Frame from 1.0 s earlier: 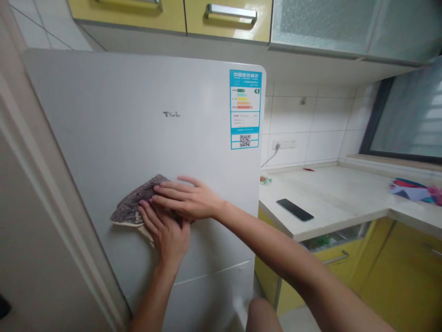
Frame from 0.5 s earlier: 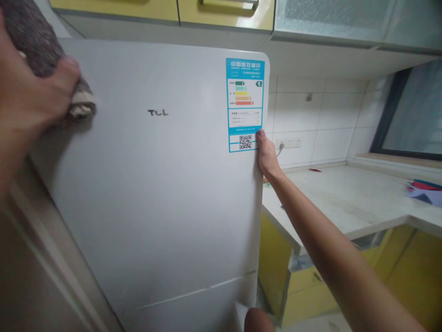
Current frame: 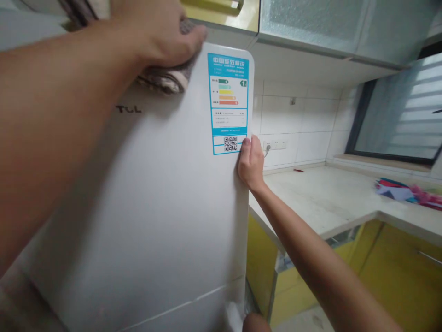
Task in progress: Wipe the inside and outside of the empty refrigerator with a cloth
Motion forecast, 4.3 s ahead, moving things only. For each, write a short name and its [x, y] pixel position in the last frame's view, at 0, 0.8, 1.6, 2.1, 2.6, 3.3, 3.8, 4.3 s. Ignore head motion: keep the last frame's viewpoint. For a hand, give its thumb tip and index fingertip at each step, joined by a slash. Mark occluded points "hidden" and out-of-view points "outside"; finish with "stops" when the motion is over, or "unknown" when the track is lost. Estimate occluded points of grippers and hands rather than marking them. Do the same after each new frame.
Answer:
gray-brown cleaning cloth: hidden [163, 107] outside outside outside [11, 201] [85, 318] hidden
right hand: [249, 137]/[240, 143] [251, 135]/[239, 148] [251, 136]/[240, 146] [250, 136]/[240, 145] [251, 136]/[240, 147] [250, 136]/[240, 146] [250, 137]/[239, 147] [250, 137]/[240, 154]

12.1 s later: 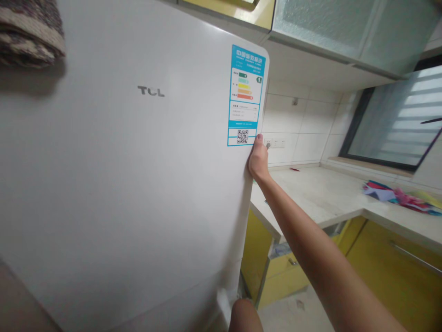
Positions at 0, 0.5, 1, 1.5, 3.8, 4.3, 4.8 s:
gray-brown cleaning cloth: hidden hidden hidden [215, 205] [235, 107] [231, 200] [216, 261]
right hand: [261, 133]/[242, 140] [262, 133]/[245, 140] [261, 133]/[244, 140] [260, 133]/[243, 140] [266, 143]/[249, 144] unknown

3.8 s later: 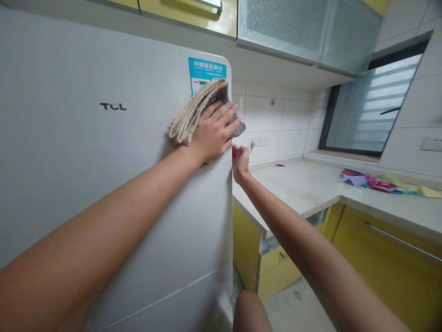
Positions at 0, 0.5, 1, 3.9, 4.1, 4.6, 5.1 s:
gray-brown cleaning cloth: [204, 113] [214, 203] [206, 266] [196, 168] [193, 184] [191, 215] [198, 245]
left hand: [231, 140]/[240, 121] [231, 216]/[241, 201] [215, 274]/[231, 266] [223, 179]/[225, 154] [218, 194]/[221, 171] [215, 221]/[220, 201] [217, 248]/[222, 232]

